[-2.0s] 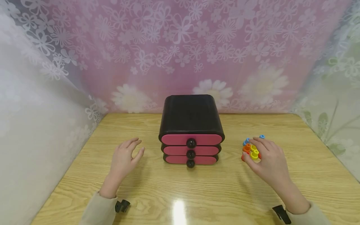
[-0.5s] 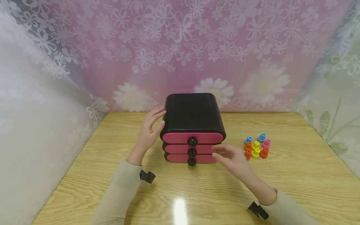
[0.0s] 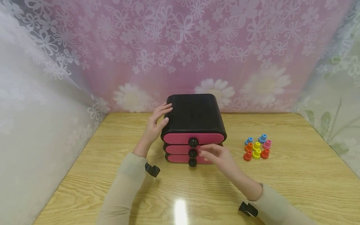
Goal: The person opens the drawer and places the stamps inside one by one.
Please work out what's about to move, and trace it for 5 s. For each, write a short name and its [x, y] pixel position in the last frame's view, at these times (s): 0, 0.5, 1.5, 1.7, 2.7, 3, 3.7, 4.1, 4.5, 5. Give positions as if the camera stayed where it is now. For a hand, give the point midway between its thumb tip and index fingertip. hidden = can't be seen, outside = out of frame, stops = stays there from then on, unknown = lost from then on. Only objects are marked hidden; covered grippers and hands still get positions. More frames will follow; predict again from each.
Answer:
pink drawer with black knob: [193, 137] [193, 137] [194, 137] [194, 138] [194, 139] [194, 140] [194, 146] [195, 149] [195, 152] [195, 154]
left hand: [174, 113] [180, 117] [180, 120] stops
right hand: [204, 150] [199, 150] [198, 143] [198, 142] [197, 145] [197, 147] [198, 156] [198, 162] [197, 171] [198, 178]

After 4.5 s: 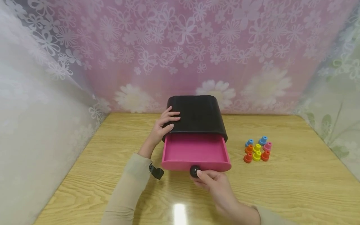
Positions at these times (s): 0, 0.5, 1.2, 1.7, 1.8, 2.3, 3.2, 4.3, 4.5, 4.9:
right hand: [198, 172] [199, 180] [198, 182] [200, 181] [201, 182] [209, 184] [245, 163] [270, 145] [272, 146] [272, 150]

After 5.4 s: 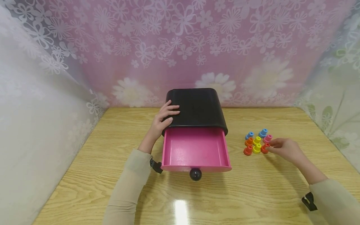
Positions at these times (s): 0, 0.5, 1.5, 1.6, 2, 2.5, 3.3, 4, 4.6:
red stamp: [265, 149] [266, 149] [266, 142] [266, 142] [267, 139] [264, 139] [250, 141] [228, 141] [209, 144]
right hand: [270, 146] [270, 146] [272, 141] [272, 140] [273, 137] [269, 137] [254, 139] [233, 138] [212, 142]

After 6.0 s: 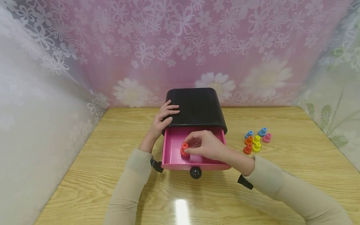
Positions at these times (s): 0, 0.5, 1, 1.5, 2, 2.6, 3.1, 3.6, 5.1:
right hand: [188, 149] [187, 152] [187, 154] [189, 152] [201, 145] [225, 136] [248, 131] [263, 131] [261, 145]

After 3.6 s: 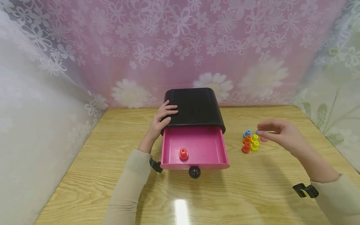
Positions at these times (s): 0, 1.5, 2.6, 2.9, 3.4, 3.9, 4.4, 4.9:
yellow stamp: [255, 146] [255, 146] [255, 147] [255, 147] [258, 143] [253, 138] [247, 137] [238, 138]
right hand: [261, 130] [259, 144] [259, 147] [259, 146] [263, 142] [259, 136] [252, 136] [244, 137]

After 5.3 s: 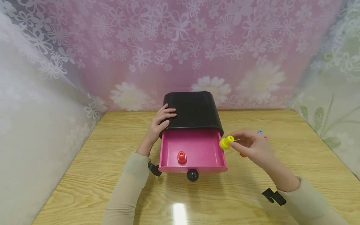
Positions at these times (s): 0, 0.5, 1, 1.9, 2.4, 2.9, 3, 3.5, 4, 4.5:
yellow stamp: [226, 142] [209, 151] [206, 153] [204, 155] stops
right hand: [233, 142] [215, 150] [211, 153] [208, 156] [207, 156] [208, 157] [208, 156] [211, 155] [207, 171] [204, 192]

